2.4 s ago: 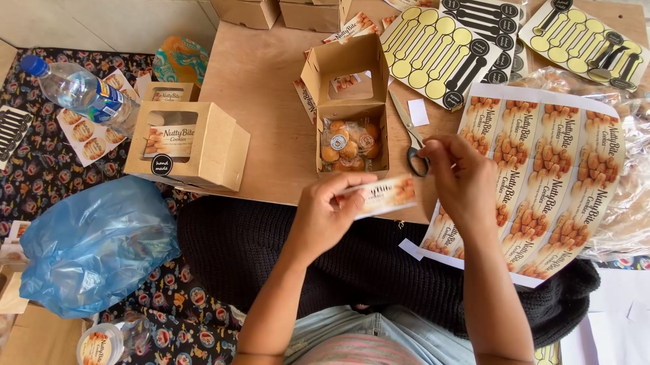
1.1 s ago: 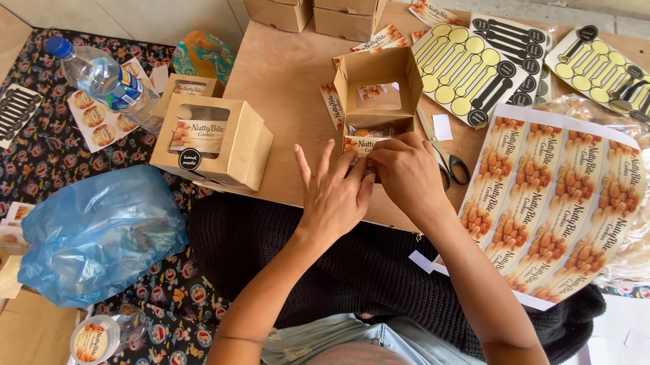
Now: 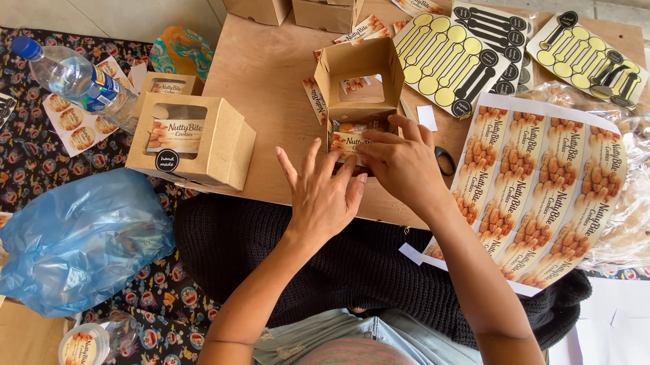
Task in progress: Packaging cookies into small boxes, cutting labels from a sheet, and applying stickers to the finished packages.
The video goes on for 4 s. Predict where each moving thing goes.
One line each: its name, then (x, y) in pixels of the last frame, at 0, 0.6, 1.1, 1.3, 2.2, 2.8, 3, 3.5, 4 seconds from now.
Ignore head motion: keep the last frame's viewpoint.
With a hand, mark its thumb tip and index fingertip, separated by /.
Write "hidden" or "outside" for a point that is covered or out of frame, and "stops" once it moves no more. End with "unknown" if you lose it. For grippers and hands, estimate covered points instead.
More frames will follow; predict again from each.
NuttyBite label card: (353, 146) (360, 147) (362, 145) (362, 145) (359, 122) (355, 113) (356, 115) (365, 134) (364, 141)
left hand: (363, 174)/(352, 165) (355, 169)/(350, 153) (337, 153)/(340, 133) (342, 148)/(346, 130) (369, 142)/(374, 98) (365, 131)/(361, 90) (366, 134)/(362, 93) (371, 150)/(379, 122) (370, 159)/(378, 127)
right hand: (364, 160)/(362, 148) (389, 139)/(382, 132) (390, 140)/(396, 133) (381, 146)/(385, 125) (411, 126)/(414, 119) (373, 159)/(372, 143) (373, 156)/(373, 133) (391, 134)/(397, 133) (391, 142)/(395, 136)

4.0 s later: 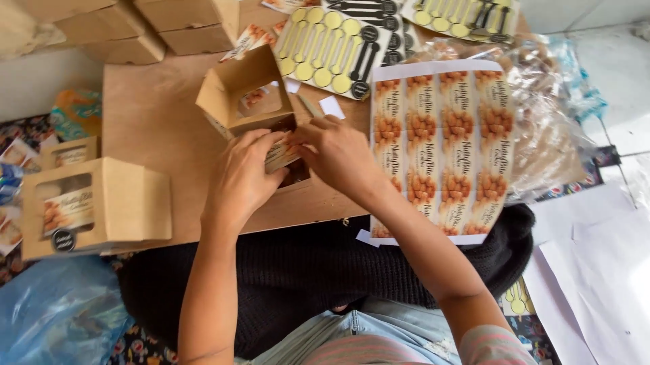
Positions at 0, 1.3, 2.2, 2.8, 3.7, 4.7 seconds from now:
wrapped cookie with round sticker: hidden hidden hidden (517, 140) (531, 155) (441, 155)
left hand: (283, 173)/(282, 139) (247, 179)/(244, 159) (450, 171)/(459, 158) (475, 173)/(490, 163) (468, 180)/(481, 159) (421, 167)/(425, 138)
right hand: (299, 150)/(300, 144) (287, 155)/(284, 148) (515, 132)/(519, 128) (511, 141)/(517, 134) (547, 157)/(558, 148) (462, 162)/(466, 131)

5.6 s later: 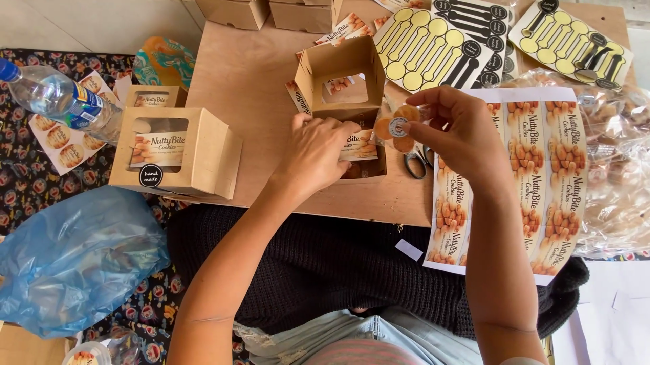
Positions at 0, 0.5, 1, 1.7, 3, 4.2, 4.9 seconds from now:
NuttyBite label card: (357, 146) (326, 100) (329, 104) (334, 112) (333, 142) (346, 147) (346, 147)
wrapped cookie with round sticker: (397, 127) (370, 135) (358, 146) (363, 144) hidden hidden hidden
left hand: (343, 163)/(351, 132) (324, 124)/(324, 72) (329, 129)/(329, 87) (334, 136)/(337, 94) (321, 150)/(312, 124) (320, 139)/(312, 113) (300, 93)/(294, 84)
right hand: (406, 129)/(409, 104) (381, 136)/(380, 110) (363, 150)/(357, 133) (361, 148)/(359, 140) (350, 148)/(341, 145) (387, 122)/(385, 108) (375, 79)/(371, 71)

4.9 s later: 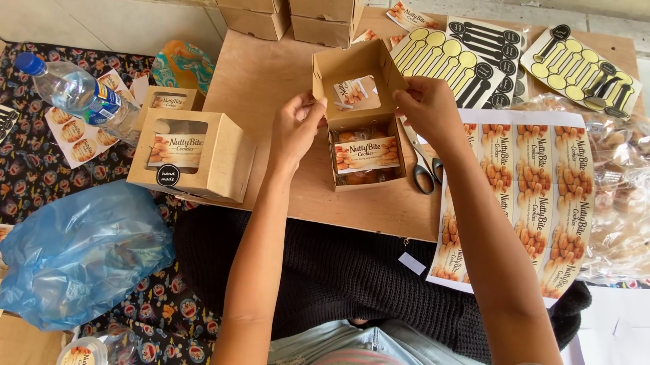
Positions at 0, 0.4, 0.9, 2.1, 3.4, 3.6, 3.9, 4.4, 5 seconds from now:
kraft cookie box with window lid: (361, 120) (365, 119) (374, 127) (372, 157) (369, 164) (370, 163) (367, 162) (372, 160) (381, 154)
left hand: (325, 103)/(319, 94) (319, 108)/(319, 86) (316, 139)/(329, 104) (322, 149)/(341, 115) (340, 180)/(332, 139) (344, 187)/(334, 144) (346, 191)/(335, 148) (350, 192)/(336, 145) (355, 197)/(335, 145)
right hand: (399, 95)/(395, 87) (401, 103)/(402, 84) (409, 140)/(399, 104) (417, 159)/(405, 127) (383, 184)/(401, 145) (383, 192)/(402, 147) (384, 200)/(402, 149) (380, 201)/(404, 153) (471, 114)/(479, 95)

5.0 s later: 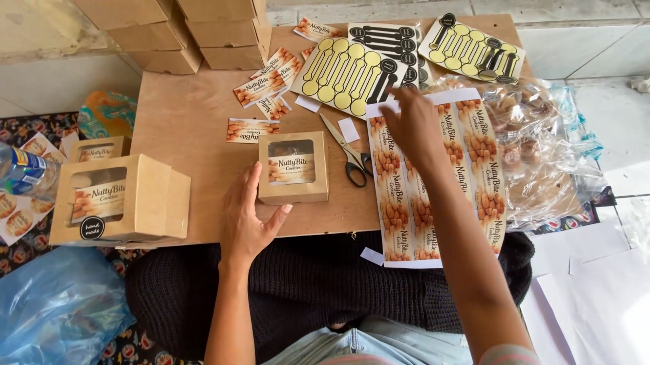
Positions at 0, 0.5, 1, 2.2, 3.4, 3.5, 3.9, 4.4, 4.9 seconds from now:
sheet of NuttyBite labels: (439, 177) (439, 177) (439, 177) (413, 68) (320, 73) stops
yellow and black sticker sheet: (348, 77) (348, 77) (402, 21) (344, 251) (336, 206) (344, 199) (350, 170) (369, 186) (338, 184)
black 'hand made' seal sticker: (383, 80) (383, 80) (383, 80) (383, 80) (383, 80) (383, 80) (383, 80) (383, 80) (385, 202)
left hand: (292, 206)/(261, 161) (278, 207)/(249, 168) (368, 193)/(354, 151) (337, 288)/(341, 271) (319, 245)/(326, 222) (316, 233)/(324, 210) (333, 210)/(336, 192) (379, 241)/(370, 216) (380, 239)/(377, 223)
right hand: (383, 106)/(386, 88) (384, 86)/(393, 43) (462, 18)/(469, 17) outside/(503, 1) (385, 82)/(384, 56) (406, 111)/(402, 92) (401, 211)/(433, 166) (390, 226)/(390, 221) (390, 240)/(394, 223)

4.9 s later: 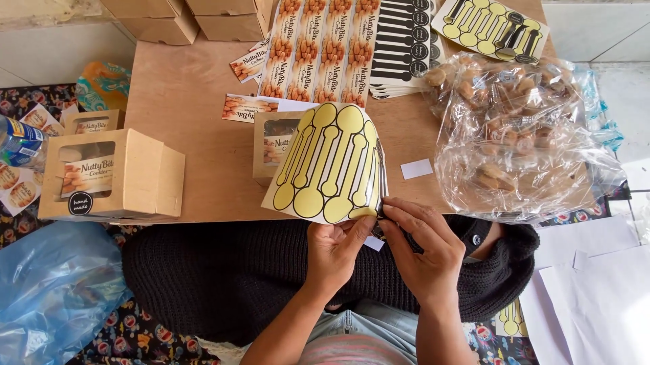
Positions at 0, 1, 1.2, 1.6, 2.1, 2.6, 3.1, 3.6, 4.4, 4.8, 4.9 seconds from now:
yellow and black sticker sheet: (329, 165) (328, 177) (322, 181) (330, 177) (387, 182) (377, 120) (387, 119) (404, 139) (400, 138) (390, 144) (390, 144)
black 'hand made' seal sticker: (383, 188) (386, 226) (388, 226) (391, 224) (430, 195) (457, 136) (474, 128) (507, 126) (533, 100) (405, 125) (387, 139)
left hand: (371, 224)/(369, 207) (379, 232)/(367, 204) (379, 233)/(363, 202) (384, 234)/(379, 216) (372, 231)/(369, 217) (350, 159)/(326, 107) (352, 145)/(320, 88) (364, 146)/(336, 87) (383, 170)/(375, 135) (362, 167)/(362, 152) (350, 160)/(350, 145)
right hand: (382, 226)/(386, 209) (393, 231)/(394, 215) (394, 229)/(395, 217) (390, 238)/(397, 220) (441, 216)/(443, 211) (497, 141)/(500, 137) (523, 123)/(526, 122) (575, 114)/(577, 117) (553, 118)/(557, 120) (433, 157)/(437, 155) (421, 165)/(423, 167)

